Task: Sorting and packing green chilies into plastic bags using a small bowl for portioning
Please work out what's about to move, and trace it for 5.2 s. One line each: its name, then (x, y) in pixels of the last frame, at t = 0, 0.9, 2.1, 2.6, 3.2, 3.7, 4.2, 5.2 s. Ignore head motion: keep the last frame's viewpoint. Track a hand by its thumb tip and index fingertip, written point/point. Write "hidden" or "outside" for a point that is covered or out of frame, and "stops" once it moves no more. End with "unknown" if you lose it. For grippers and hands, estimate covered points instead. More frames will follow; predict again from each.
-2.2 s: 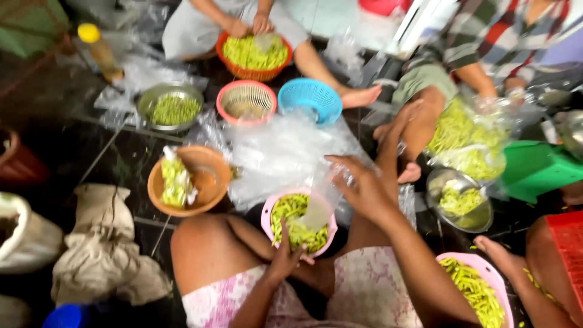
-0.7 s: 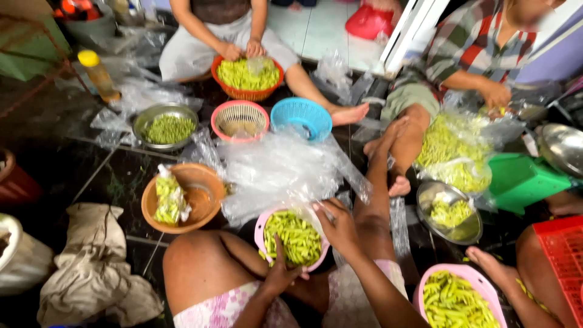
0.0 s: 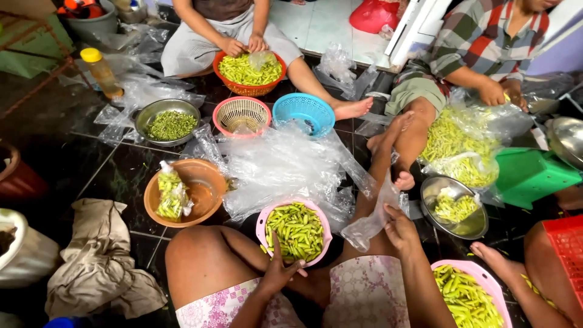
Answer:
clear plastic bag: (373, 219) (367, 195) hidden hidden hidden hidden hidden hidden
small clear chili bag: (169, 185) (169, 185) (169, 185) (177, 212) (288, 246) (310, 296) (328, 300) (286, 265)
left hand: (302, 263)/(269, 234) (296, 255)/(264, 233) (300, 280)/(291, 245) unknown
right hand: (388, 207)/(386, 203) (331, 187)/(335, 165) (206, 207)/(211, 206) (165, 201)/(156, 197) (299, 233)/(292, 222) (323, 296)/(319, 293) (335, 277)/(329, 275) (300, 320)/(300, 321)

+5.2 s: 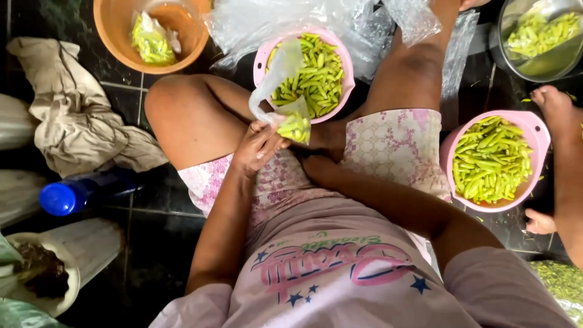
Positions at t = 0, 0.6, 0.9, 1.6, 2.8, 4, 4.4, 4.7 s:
small clear chili bag: (291, 123) (290, 126) (290, 124) (394, 91) (318, 70) (320, 50) (326, 42) (340, 26)
left hand: (272, 127)/(281, 118) (268, 126)/(278, 117) (270, 127)/(281, 114) (269, 112)/(280, 92) (290, 120)/(259, 90) (296, 125)/(260, 90) (300, 126)/(263, 89) (299, 126)/(265, 88)
right hand: (305, 168)/(305, 168) (323, 117)/(324, 94) (305, 109)/(280, 114) (415, 93)/(422, 77) (338, 57)/(338, 46) outside outside outside

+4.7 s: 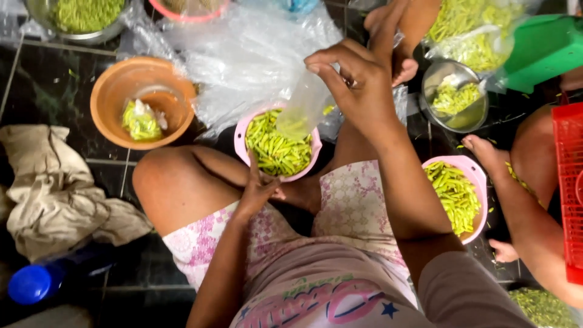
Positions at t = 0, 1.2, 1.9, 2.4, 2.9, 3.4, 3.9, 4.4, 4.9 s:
small clear chili bag: (305, 105) (312, 96) (277, 102) (280, 98) (309, 90) (362, 99) stops
left hand: (280, 181)/(247, 151) (282, 183)/(249, 154) (287, 182)/(253, 154) (286, 181)/(252, 155) (282, 181)/(250, 149) (260, 173)/(235, 149) (257, 174)/(240, 149) (255, 174)/(238, 148) (251, 173)/(235, 148)
right hand: (316, 68)/(310, 60) (326, 59)/(332, 36) (294, 130)/(285, 118) (292, 125)/(289, 114) (325, 112)/(322, 94) (317, 164)/(317, 165) (308, 159)/(310, 139) (288, 167)/(293, 164) (292, 172)/(298, 169)

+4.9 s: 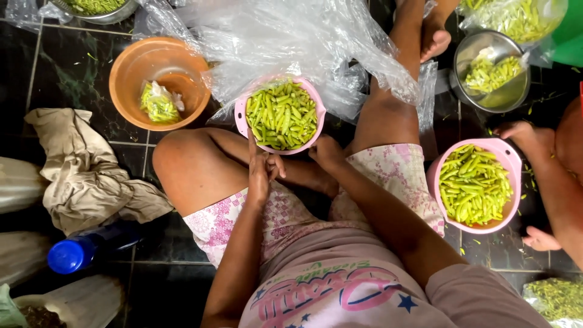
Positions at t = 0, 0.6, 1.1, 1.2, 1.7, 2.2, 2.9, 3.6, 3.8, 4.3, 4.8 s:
small clear chili bag: (159, 101) (159, 101) (159, 101) (159, 101) (158, 101) (278, 119) (304, 183) (323, 186) (322, 189) (313, 186) (324, 158)
left hand: (265, 156)/(248, 130) (262, 158)/(245, 132) (255, 161)/(239, 139) (256, 162)/(243, 140) (274, 160)/(285, 161) (276, 157)/(278, 140) (310, 177)/(318, 165) (314, 179)/(322, 174) (312, 179)/(320, 178) (305, 183)/(295, 192) (284, 167)/(284, 170)
right hand: (308, 153)/(314, 149) (320, 112)/(317, 101) (235, 102)/(224, 96) (202, 111)/(189, 106) (151, 106)/(147, 100) (272, 115)/(275, 106) (314, 174)/(319, 167) (332, 169)/(337, 170) (328, 173)/(332, 174) (326, 149)/(316, 118) (341, 156)/(338, 147)

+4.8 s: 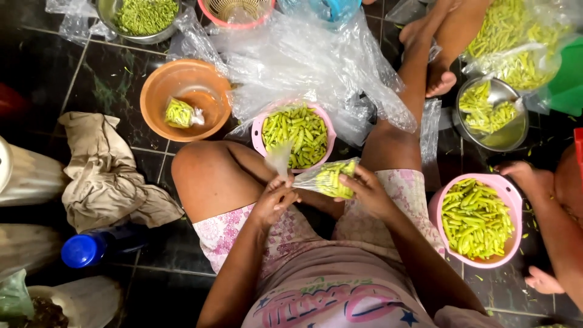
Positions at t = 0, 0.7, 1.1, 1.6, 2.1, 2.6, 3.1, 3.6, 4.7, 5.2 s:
small clear chili bag: (328, 179) (339, 104) (298, 121) (294, 113) (294, 100) (299, 89) (384, 117) (399, 126) stops
single green chili: hidden hidden hidden hidden hidden hidden hidden hidden (310, 174) (333, 122)
left hand: (289, 183)/(289, 185) (293, 172)/(292, 143) (297, 170)/(276, 138) (309, 171)/(284, 138) (312, 171)/(276, 141) (316, 171)/(274, 142) (308, 165)/(272, 135) (263, 160)/(249, 135) (254, 161)/(234, 134) (243, 154)/(239, 131)
right hand: (343, 176)/(341, 168) (344, 92)/(341, 84) (312, 98)/(308, 91) (318, 82)/(312, 73) (316, 67)/(312, 62) (323, 53)/(320, 47) (459, 59)/(457, 52) (317, 184)/(312, 183) (313, 173)/(308, 168) (335, 123)/(331, 118)

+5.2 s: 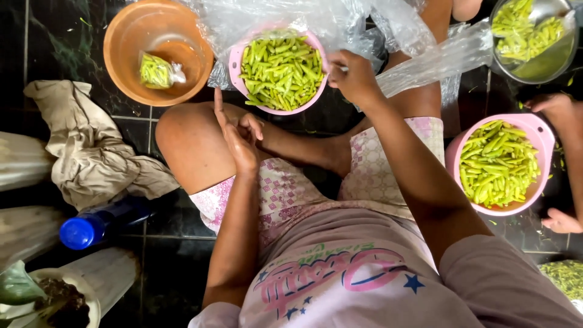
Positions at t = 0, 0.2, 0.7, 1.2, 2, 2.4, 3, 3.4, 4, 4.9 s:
small clear chili bag: (159, 71) (159, 71) (159, 71) (159, 71) (159, 71) (159, 71) (159, 71) (161, 94) (188, 88) (307, 149)
left hand: (225, 119)/(217, 90) (236, 122)/(216, 94) (232, 127)/(210, 97) (221, 127)/(213, 100) (231, 127)/(218, 98) (229, 128)/(217, 99) (209, 140)/(199, 113) (211, 148)/(203, 124) (230, 144)/(216, 114) (316, 150)/(326, 154)
right hand: (332, 71)/(327, 64) (321, 128)/(317, 126) (320, 105)/(318, 102) (253, 106)/(250, 103) (295, 71)/(309, 54) (294, 73)/(289, 51) (176, 87)/(163, 84) (165, 107)/(144, 83) (170, 67)/(164, 53) (326, 141)/(321, 139)

